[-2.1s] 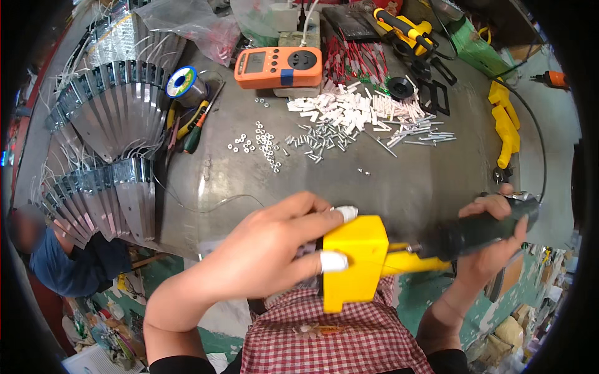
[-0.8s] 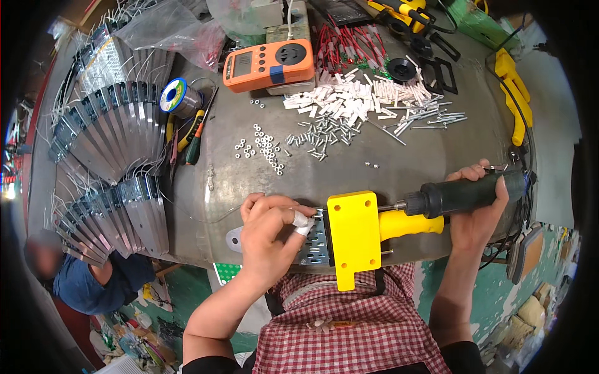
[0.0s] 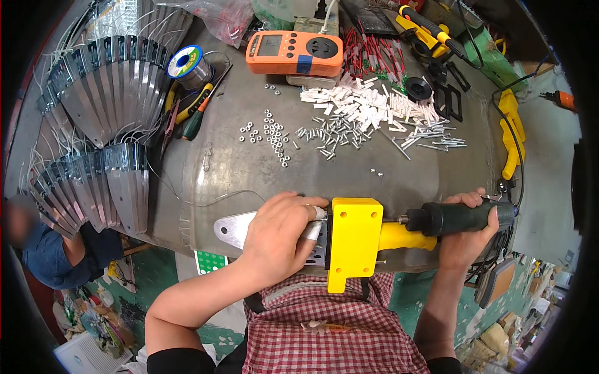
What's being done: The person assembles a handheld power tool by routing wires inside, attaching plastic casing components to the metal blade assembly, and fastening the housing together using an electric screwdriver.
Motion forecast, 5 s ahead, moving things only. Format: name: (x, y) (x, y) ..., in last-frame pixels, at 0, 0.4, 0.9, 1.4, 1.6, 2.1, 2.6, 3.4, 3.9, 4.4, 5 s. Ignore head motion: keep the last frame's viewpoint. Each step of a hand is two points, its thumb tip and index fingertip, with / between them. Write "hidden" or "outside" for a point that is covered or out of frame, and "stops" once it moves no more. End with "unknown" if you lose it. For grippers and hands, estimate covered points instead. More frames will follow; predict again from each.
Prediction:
yellow welding tool with metal blade and cord: (355, 237) (356, 239) (358, 239) (355, 237) (354, 239) (354, 239) (349, 239) (351, 238) (352, 237) (354, 237) (346, 228)
dark green electric screwdriver: (459, 218) (460, 220) (467, 256) (455, 260) (452, 259) (452, 259) (453, 263) (444, 261) (445, 260) (442, 261) (510, 212)
left hand: (311, 226)/(317, 214) (310, 227)/(317, 217) (313, 269)/(321, 197) (310, 262)/(323, 193) (239, 156)/(232, 142) (288, 252)/(286, 256) (296, 263)/(294, 269) (307, 263)/(308, 257) (311, 266)/(311, 256) (315, 264)/(315, 258) (298, 249)/(318, 200)
right hand: (494, 209)/(483, 189) (496, 211)/(485, 191) (500, 250)/(491, 223) (486, 255)/(482, 230) (483, 251)/(478, 226) (483, 253)/(477, 227) (482, 256)/(475, 234) (481, 254)/(474, 233) (481, 251)/(475, 233) (482, 254)/(477, 235) (510, 191)/(521, 185)

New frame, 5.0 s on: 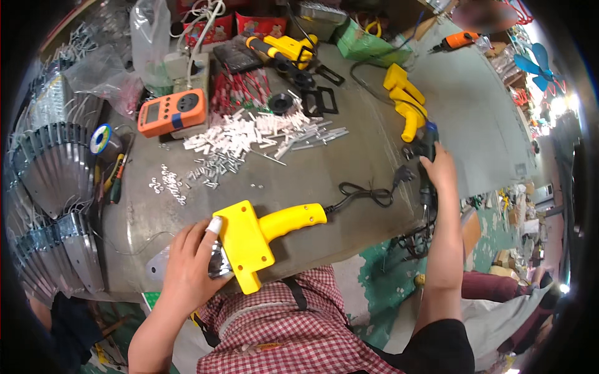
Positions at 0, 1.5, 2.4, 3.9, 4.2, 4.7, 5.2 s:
yellow welding tool with metal blade and cord: (243, 238) (260, 242) (265, 245) (275, 247) (280, 247) (273, 245) (263, 234)
round black dial knob: (280, 103) hidden (308, 248) (307, 250) (310, 250) (301, 250) (269, 242)
left hand: (223, 272)/(215, 223) (266, 280)/(236, 224) (282, 277)/(254, 232) (289, 277)/(266, 238) (289, 274)/(269, 238) (290, 271)/(268, 238) (249, 248)/(219, 205)
right hand: (423, 152)/(434, 140) (338, 215)/(332, 206) (313, 263)/(317, 236) (307, 266)/(319, 243) (306, 264)/(316, 242) (299, 260)/(300, 245) (354, 95)/(354, 106)

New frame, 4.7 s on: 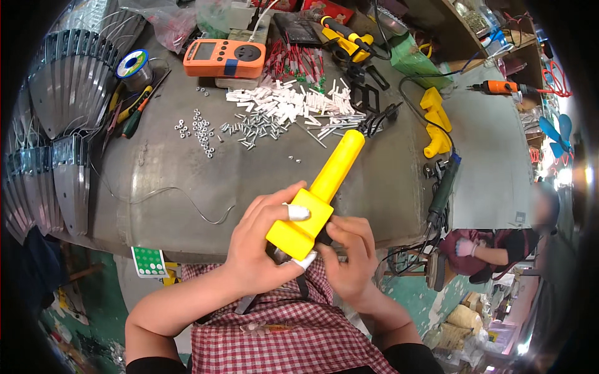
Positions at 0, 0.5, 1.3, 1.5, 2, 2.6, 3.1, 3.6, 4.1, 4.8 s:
yellow welding tool with metal blade and cord: (301, 221) (286, 208) (211, 195) (213, 192) (214, 192) (207, 192) (204, 194) (201, 201) (182, 239) (140, 274)
round black dial knob: (327, 232) (296, 217) (196, 188) (192, 185) (197, 185) (198, 185) (193, 186) (191, 186) hidden hidden
left hand: (309, 252)/(303, 212) (270, 220)/(247, 167) (172, 175)/(174, 146) (179, 208)/(201, 179) (195, 204)/(199, 175) (198, 206)/(194, 174) (182, 216)/(197, 186) (184, 213)/(204, 189) (220, 216)/(211, 151) (124, 289)/(120, 284)
right hand: (315, 243)/(326, 227) (389, 100)/(385, 110) (251, 45)/(247, 33) (244, 42)/(243, 31) (240, 50)/(240, 40) (240, 48)/(238, 39) (238, 53)/(238, 43) (240, 53)/(240, 43) outside (166, 263)/(154, 262)

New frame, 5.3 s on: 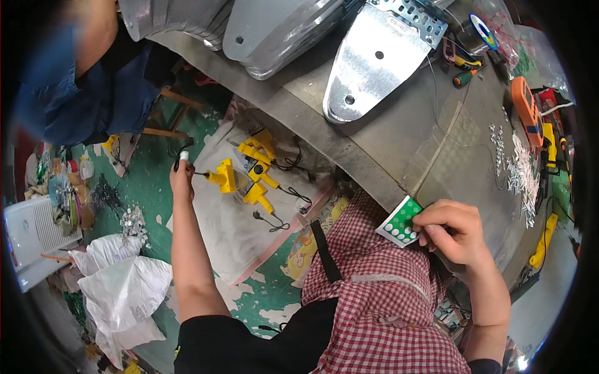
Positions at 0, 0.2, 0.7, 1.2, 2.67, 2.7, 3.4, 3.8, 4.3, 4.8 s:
yellow welding tool with metal blade and cord: (223, 176) (218, 169) (266, 179) hidden hidden hidden hidden hidden hidden hidden
metal blade assembly with white wires: (381, 56) (381, 56) (381, 56) (460, 246) (486, 229) (488, 230) (482, 235) (510, 258) stops
black plastic spacer frame: hidden hidden hidden hidden (497, 249) (499, 253) (477, 241) (485, 246) (494, 253) (494, 253)
yellow casing half with dial holes: (543, 243) (543, 243) (543, 243) (543, 243) (543, 243) (543, 243) (537, 254) (519, 255) (508, 317) (524, 310)
plain yellow casing half: hidden hidden hidden hidden hidden hidden hidden (523, 245) (497, 305) (529, 277)
left hand: (184, 159)/(187, 165) (195, 165)/(200, 169) (213, 123)/(194, 107) (431, 267)/(492, 226) (489, 243)/(490, 239) (490, 244)/(491, 240) (459, 260)/(490, 239) (512, 287)/(528, 228) (493, 315)/(526, 299) (521, 272)/(548, 265)
right hand: (429, 225)/(416, 221) (429, 227)/(415, 222) (436, 22)/(448, 16) (515, 203)/(514, 202) (488, 267)/(504, 248) (491, 269)/(505, 247) (525, 251)/(529, 254) (551, 269)/(549, 263) (482, 313)/(522, 291) (512, 299)/(528, 298)

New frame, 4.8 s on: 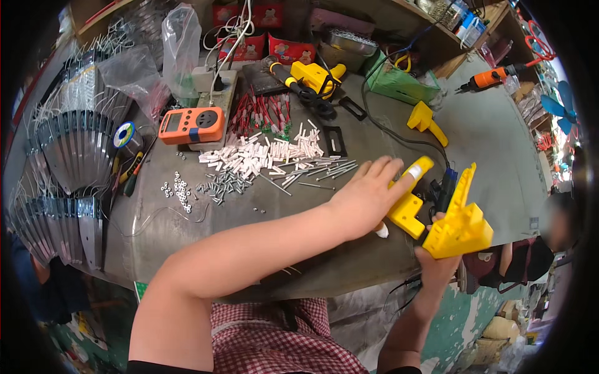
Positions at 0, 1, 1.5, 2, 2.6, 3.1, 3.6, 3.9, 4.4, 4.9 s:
metal blade assembly with white wires: (225, 266) (225, 266) (225, 266) (225, 266) (225, 266) (221, 263) (218, 261) (218, 262) (213, 259) hidden
yellow casing half with dial holes: (459, 229) (190, 208) (216, 226) (230, 222) (240, 237) (247, 230) (303, 251) (295, 249) (288, 257) (259, 247)
plain yellow casing half: (407, 208) (400, 188) stops
long silver screw: hidden (286, 187) (288, 215) (235, 242) hidden hidden (324, 270) (318, 266) hidden hidden
left hand: (382, 219)/(413, 170) (186, 230)/(191, 200) (224, 255)/(211, 219) (230, 250)/(220, 216) (242, 263)/(239, 221) (240, 248)/(254, 210) (269, 282)/(260, 221) (266, 283)/(257, 217) (273, 293)/(265, 226) (251, 282)/(236, 222)
right hand: (413, 246)/(450, 215) (262, 192)/(259, 180) (261, 223)/(259, 217) (265, 246)/(253, 232) (275, 242)/(259, 234) (313, 251)/(290, 200) (351, 255)/(323, 231) (345, 250)/(316, 226) (315, 274)/(314, 241) (428, 216)/(454, 202)

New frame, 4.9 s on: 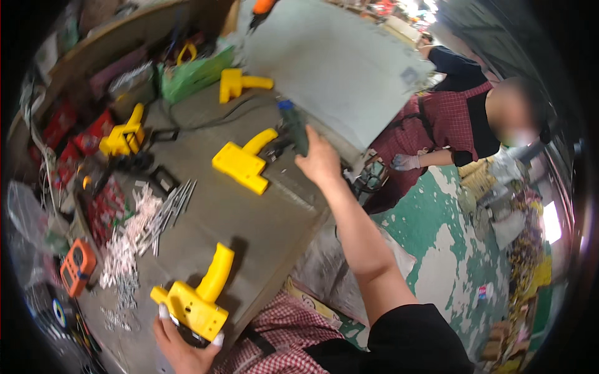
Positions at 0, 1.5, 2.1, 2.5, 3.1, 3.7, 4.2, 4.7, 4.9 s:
dark green electric screwdriver: (298, 131) (235, 244) (241, 246) (238, 246) (238, 248) (239, 243) (244, 245) (262, 262) (267, 267)
metal blade assembly with white wires: hidden (174, 359) (189, 351) (190, 349) (190, 352) (186, 354) (187, 349) (177, 353) (176, 329)
yellow casing half with dial holes: (194, 309) (214, 319) (224, 309) (222, 312) (223, 315) (228, 305) (229, 300) (217, 306) (228, 266)
left hand: (215, 337)/(157, 309) (230, 352)/(177, 319) (118, 332)/(111, 324) (175, 340)/(168, 341) (181, 336)/(175, 337) (185, 336)/(173, 327) (186, 330)/(172, 319) (209, 340)/(156, 312) (219, 322)/(170, 294)
right hand: (299, 159)/(312, 126) (262, 207)/(244, 202) (269, 204)/(250, 195) (267, 206)/(249, 197) (270, 209)/(252, 200) (266, 202)/(251, 194) (271, 201)/(257, 191) (291, 219)/(269, 206) (264, 212)/(245, 201)

